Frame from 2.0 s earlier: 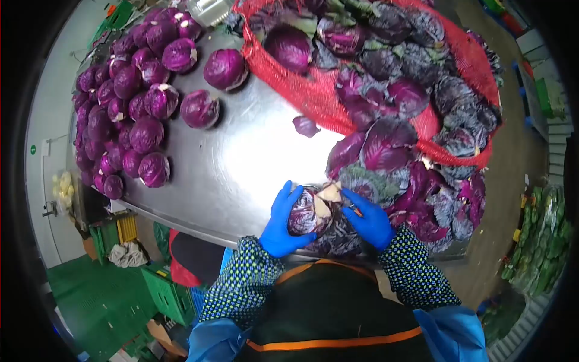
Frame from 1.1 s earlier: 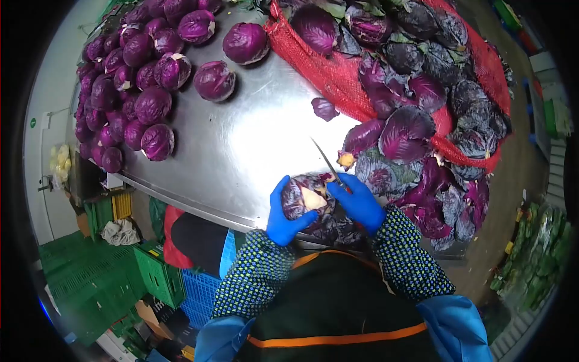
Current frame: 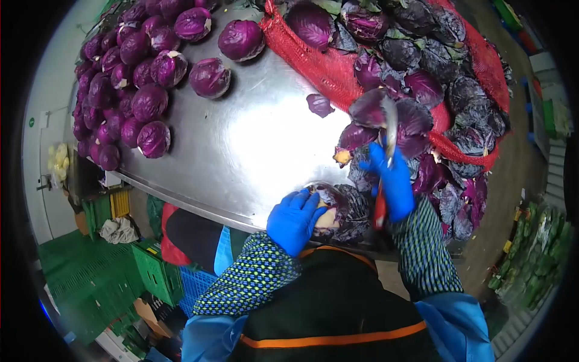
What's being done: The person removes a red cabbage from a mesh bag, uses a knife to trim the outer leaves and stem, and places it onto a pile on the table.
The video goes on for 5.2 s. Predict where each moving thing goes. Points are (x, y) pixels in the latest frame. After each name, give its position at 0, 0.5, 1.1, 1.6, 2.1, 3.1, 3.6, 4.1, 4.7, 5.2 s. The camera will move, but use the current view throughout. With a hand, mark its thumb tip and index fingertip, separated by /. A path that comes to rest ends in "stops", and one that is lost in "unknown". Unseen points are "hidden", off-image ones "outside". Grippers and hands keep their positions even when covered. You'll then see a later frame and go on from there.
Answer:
red cabbage: (327, 210) (323, 213) (343, 196) (343, 200) (328, 184) (335, 187) (331, 190) (339, 202) (310, 193) (320, 199)
curved knife with red handle: (388, 163) (353, 195) (384, 189) (374, 182) (350, 178) (367, 181) (361, 208) (392, 163) (380, 178) (377, 188)
left hand: (315, 208)/(312, 196) (271, 183)/(265, 174) (354, 216)/(331, 168) (351, 223)/(329, 176) (346, 203)/(315, 160) (317, 179)/(313, 166) (341, 195)/(315, 168) (342, 231)/(319, 162) (323, 233)/(278, 156) (293, 233)/(285, 172)
right hand: (371, 158)/(372, 154) (334, 222)/(343, 185) (380, 201)/(380, 179) (375, 192)/(374, 178) (367, 203)/(361, 181) (355, 205)/(362, 174) (357, 203)/(364, 197) (376, 174)/(377, 162) (365, 211)/(363, 165) (373, 196)/(360, 167)

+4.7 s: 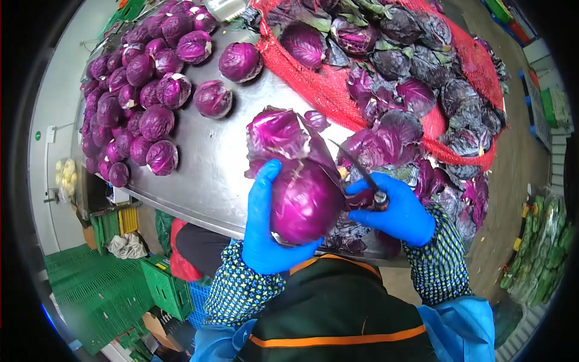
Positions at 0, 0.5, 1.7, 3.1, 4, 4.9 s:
red cabbage: (304, 201) (317, 208) (320, 215) (322, 221) (328, 216) (326, 205)
curved knife with red handle: (371, 185) (370, 194) (366, 159) (335, 188) (353, 197) (350, 196)
left hand: (319, 238)/(274, 169) (290, 237)/(284, 185) (330, 234)/(308, 200) (328, 245)/(309, 205) (316, 230)/(315, 204) (340, 226)/(314, 182)
right hand: (359, 217)/(354, 174) (366, 202)/(354, 177) (353, 164)/(355, 162) (332, 202)/(335, 194) (340, 220)/(343, 191) (342, 192)/(345, 182)

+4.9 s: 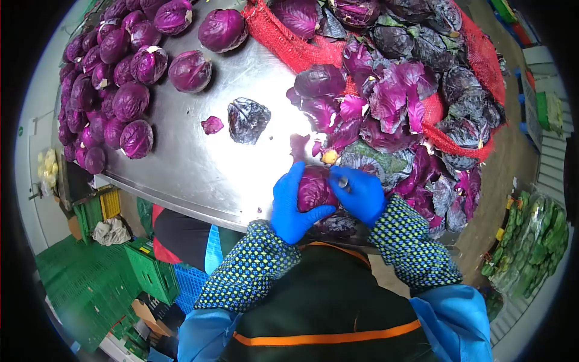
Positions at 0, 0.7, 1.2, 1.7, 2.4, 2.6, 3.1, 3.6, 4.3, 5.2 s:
red cabbage: (316, 191) (317, 211) (324, 211) (301, 190) (278, 189) (277, 186) (279, 190) (280, 187) (313, 214) (307, 221)
curved knife with red handle: (342, 182) (348, 194) (338, 186) (339, 157) (322, 193) (288, 184) (312, 159) (335, 174) (364, 192) (340, 246)
left hand: (330, 215)/(303, 166) (306, 198)/(301, 187) (324, 236)/(334, 197) (276, 200)/(268, 180) (294, 210)/(248, 174) (296, 206)/(251, 168) (293, 214)/(258, 174) (300, 224)/(236, 178) (245, 154)/(232, 136) (277, 229)/(286, 178)
right hand: (333, 177)/(337, 166) (338, 203)/(339, 189) (339, 196)/(342, 186) (346, 184)/(349, 156) (319, 202)/(312, 178) (318, 206)/(301, 184) (305, 173)/(317, 148) (322, 192)/(318, 164) (348, 234)/(342, 184) (354, 232)/(353, 171)

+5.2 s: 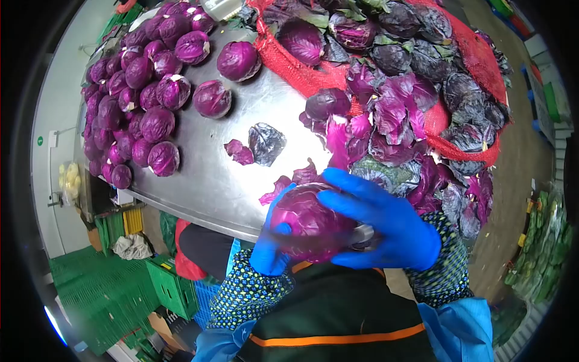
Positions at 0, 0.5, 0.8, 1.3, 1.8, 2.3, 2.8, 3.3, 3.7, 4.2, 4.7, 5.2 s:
red cabbage: (312, 222) (324, 228) (332, 235) (329, 232) (331, 215) (320, 212) (322, 199) (328, 205) (300, 217) (317, 215) (296, 227) (314, 214)
curved knife with red handle: (339, 240) (331, 245) (400, 159) (410, 162) (396, 175) (353, 194) (335, 201) (365, 166) (403, 167) (398, 218) (417, 172) (387, 191)
left hand: (287, 227)/(298, 189) (311, 221)/(315, 195) (325, 255)/(317, 201) (314, 231)/(331, 203) (287, 199)/(317, 186) (335, 256)/(283, 180) (339, 214)/(306, 175) (341, 223)/(311, 182) (314, 251)/(275, 187) (327, 253)/(281, 187) (271, 235)/(279, 194) (300, 235)/(289, 187)
right hand: (353, 230)/(345, 176) (354, 247)/(340, 212) (382, 185)/(377, 173) (385, 191)/(379, 166) (374, 208)/(352, 174) (349, 209)/(336, 194) (357, 225)/(345, 206) (354, 185)/(368, 162) (379, 178)/(384, 168) (346, 244)/(360, 225) (390, 190)/(393, 163) (358, 215)/(354, 191)

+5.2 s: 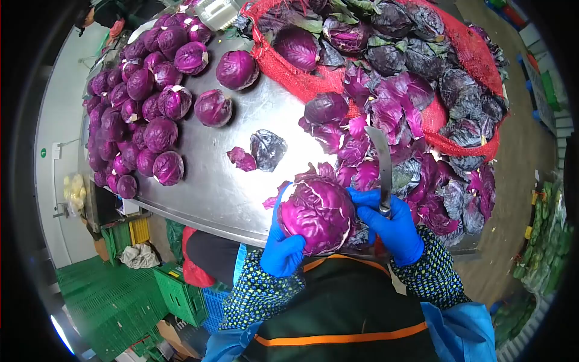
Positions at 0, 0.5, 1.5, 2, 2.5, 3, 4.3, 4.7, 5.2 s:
red cabbage: (316, 215) (317, 225) (318, 218) (321, 234) (338, 198) (346, 197) (319, 210) (349, 212) (358, 236)
curved knife with red handle: (385, 190) (350, 212) (369, 208) (380, 200) (374, 202) (363, 184) (389, 162) (393, 199) (380, 197)
left hand: (302, 236)/(290, 190) (333, 258)/(297, 193) (331, 246)/(296, 197) (334, 265)/(304, 208) (349, 219)/(314, 178) (356, 219)/(331, 179) (342, 246)/(277, 198) (336, 243)/(334, 186) (308, 168)/(315, 166)
right hand: (359, 214)/(354, 192) (353, 232)/(345, 200) (365, 199)/(368, 174) (364, 197)/(361, 196) (371, 210)/(373, 185) (377, 199)/(366, 180) (376, 179)/(377, 165) (379, 217)/(367, 183) (382, 231)/(359, 214)

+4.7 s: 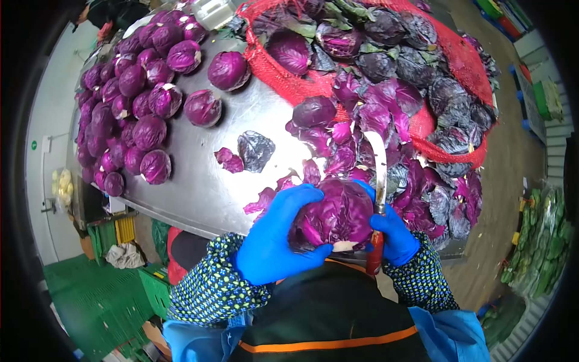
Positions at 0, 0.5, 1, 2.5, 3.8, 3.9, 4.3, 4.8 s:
red cabbage: (335, 215) (343, 240) (313, 217) (186, 159) (125, 119) stops
curved knife with red handle: (379, 204) (366, 202) (410, 200) (392, 178) (394, 161) (374, 175) (350, 190) (321, 214)
red cabbage with grey-green outer leaves: (377, 66) (377, 66) (377, 66) (377, 66) (330, 145) (312, 188) (292, 203) (301, 207)
left hand: (322, 246)/(320, 188) (295, 171)/(302, 169) (329, 252)/(293, 190) (162, 166)/(181, 147) (338, 154)/(327, 99) (321, 200)/(312, 153) (306, 223)/(282, 180) (316, 223)/(289, 182)
right hand: (365, 220)/(353, 188) (368, 235)/(344, 218) (367, 227)/(366, 190) (371, 200)/(369, 194) (379, 161)/(371, 148) (365, 180)/(363, 170) (350, 219)/(351, 190) (328, 227)/(335, 220)

